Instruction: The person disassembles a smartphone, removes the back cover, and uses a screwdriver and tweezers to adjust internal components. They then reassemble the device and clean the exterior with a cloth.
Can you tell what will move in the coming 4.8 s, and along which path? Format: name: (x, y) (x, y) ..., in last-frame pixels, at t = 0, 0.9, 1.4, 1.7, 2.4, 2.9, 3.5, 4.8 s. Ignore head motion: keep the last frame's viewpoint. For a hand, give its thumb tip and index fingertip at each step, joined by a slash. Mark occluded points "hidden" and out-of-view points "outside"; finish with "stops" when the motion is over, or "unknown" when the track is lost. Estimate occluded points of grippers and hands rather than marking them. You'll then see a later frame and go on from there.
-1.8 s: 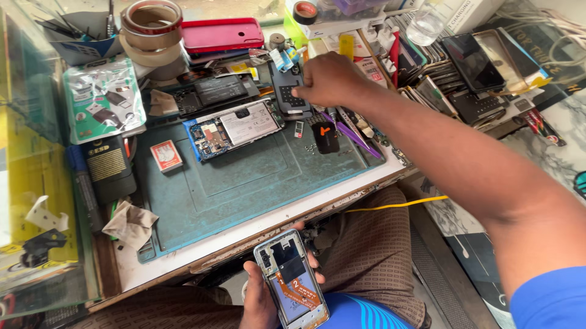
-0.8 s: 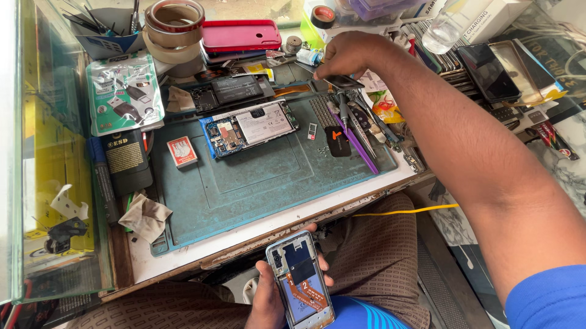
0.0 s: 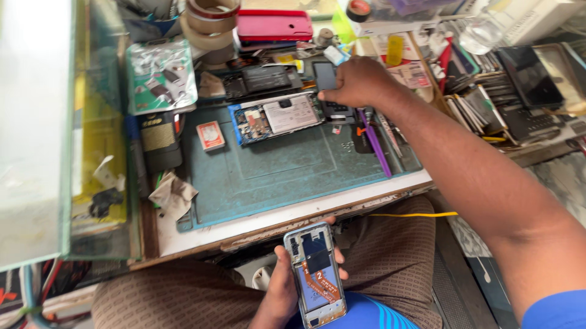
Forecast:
green and silver adapter packet: (161, 76) (161, 76) (161, 76) (161, 76) (150, 73) (132, 67) (162, 76) (162, 76)
black ESD tweezers pack: (160, 143) (151, 124) (154, 133) (160, 131) (162, 131) (160, 119) (162, 138) (162, 138)
left hand: (273, 248)/(327, 223) (276, 247)/(329, 223) (279, 247)/(330, 222) (278, 247)/(330, 221) (276, 248)/(329, 221) (277, 250)/(331, 223) (269, 255)/(322, 237) (268, 247)/(319, 224)
right hand: (322, 99)/(347, 93) (160, 101)/(156, 90) (161, 112)/(164, 112) (190, 126)/(178, 103) (180, 86)/(173, 80) (162, 79)/(151, 62) (218, 182)/(197, 144) (403, 138)/(412, 137)

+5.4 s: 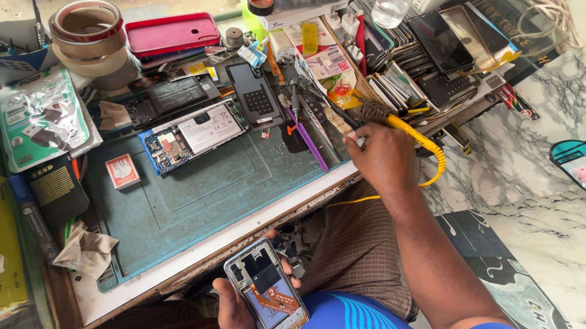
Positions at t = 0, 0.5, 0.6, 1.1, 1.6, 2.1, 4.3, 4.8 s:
open smartphone with orange flex cables: (266, 287) (268, 288) (266, 289) (265, 290) (266, 291) (265, 293) (255, 287) (265, 293)
dark grey phone back cover with dot grid: (255, 95) (255, 95) (255, 95) (255, 95) (265, 80) (258, 93) hidden hidden
right hand: (348, 140)/(360, 136) (283, 101)/(290, 97) (270, 91)/(279, 90) (270, 91)/(281, 92) (280, 69)/(294, 73) (275, 87)/(285, 87) unknown

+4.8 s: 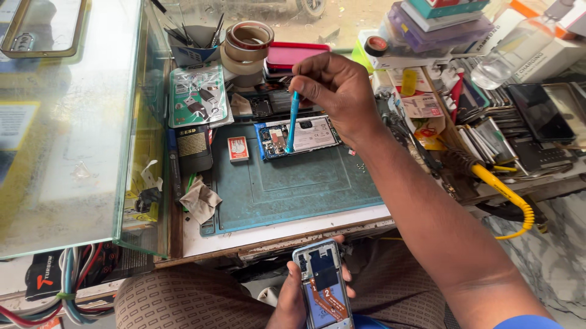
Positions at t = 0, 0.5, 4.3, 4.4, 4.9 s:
open smartphone with orange flex cables: (323, 288) (323, 289) (322, 283) (319, 284) (311, 279)
blue plastic pry tool: (293, 122) (308, 137) (294, 53) (326, 115) (348, 199)
left hand: (287, 262)/(336, 241) (286, 260)/(335, 242) (290, 265)/(340, 240) (286, 266)/(338, 239) (267, 258)/(316, 222)
right hand: (298, 82)/(297, 73) (306, 108)/(311, 100) (326, 19)/outside (341, 76)/(345, 56) outside

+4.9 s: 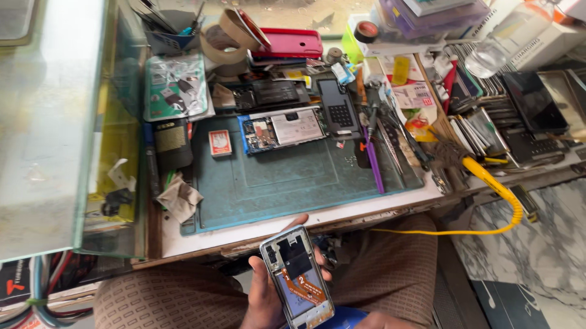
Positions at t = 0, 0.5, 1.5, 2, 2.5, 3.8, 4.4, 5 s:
open smartphone with orange flex cables: (296, 278) (299, 284) (308, 291) (311, 288) (310, 282) stops
blue plastic pry tool: (333, 196) (352, 264) (379, 227) (358, 215) (343, 210) (327, 215) (324, 217) (327, 212)
left hand: (249, 259)/(302, 218) (255, 262)/(305, 225) (261, 255)/(317, 232) (305, 260)/(325, 236) (301, 249)/(320, 237) (302, 248)/(322, 233) (302, 247)/(321, 233) (302, 250)/(322, 240)
right hand: outside/(360, 326) (353, 255)/(344, 242) (359, 232)/(355, 208) (342, 225)/(372, 185) (330, 223)/(354, 187) (326, 220)/(331, 199) (327, 223)/(327, 205) (324, 221)/(329, 196)

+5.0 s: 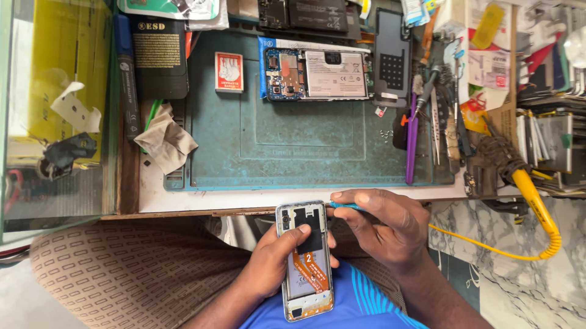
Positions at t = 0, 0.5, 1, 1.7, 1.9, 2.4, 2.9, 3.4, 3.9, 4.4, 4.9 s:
open smartphone with orange flex cables: (305, 260) (304, 257) (303, 250) stops
blue plastic pry tool: (352, 207) (338, 202) (347, 189) (350, 191) (350, 191) (353, 191) (356, 191) (358, 191) hidden hidden hidden
left hand: (304, 226)/(325, 216) (303, 221)/(327, 213) (290, 246)/(269, 242) (343, 199)/(350, 188) (346, 205)/(352, 188) (343, 197)/(349, 182) (350, 206)/(347, 186) (341, 198)/(352, 190) (347, 201)/(352, 189) (348, 207)/(348, 183) (350, 201)/(353, 187)
right hand: (342, 211)/(364, 194) (342, 207)/(356, 193) (338, 205)/(357, 184) (353, 187)/(360, 175) (354, 189)/(359, 177) (344, 188)/(354, 172) (346, 194)/(359, 181) (345, 197)/(358, 180) (349, 191)/(355, 175) (346, 191)/(352, 180) (345, 195)/(356, 182)

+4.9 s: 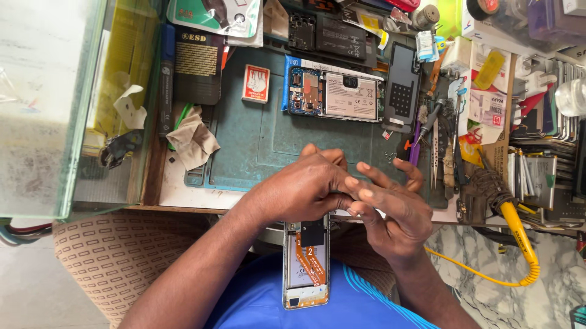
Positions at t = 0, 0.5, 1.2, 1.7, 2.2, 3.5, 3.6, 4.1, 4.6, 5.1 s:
blue plastic pry tool: hidden (361, 202) (388, 200) (339, 198) (332, 196) hidden hidden (305, 205) hidden hidden
left hand: (353, 214)/(357, 202) (339, 205)/(329, 185) (299, 249)/(296, 246) (300, 247)/(299, 242) (300, 247)/(300, 238) (293, 208)/(300, 206) (293, 208)/(300, 208) (303, 207)/(305, 197) (302, 208)/(308, 196) (306, 212)/(304, 193)
right hand: (351, 208)/(363, 197) (351, 208)/(369, 188) (382, 202)/(423, 172) (322, 205)/(341, 176) (313, 204)/(328, 177) (299, 209)/(305, 190) (304, 210)/(307, 192) (298, 217)/(303, 192) (300, 215)/(301, 197) (302, 209)/(302, 198)

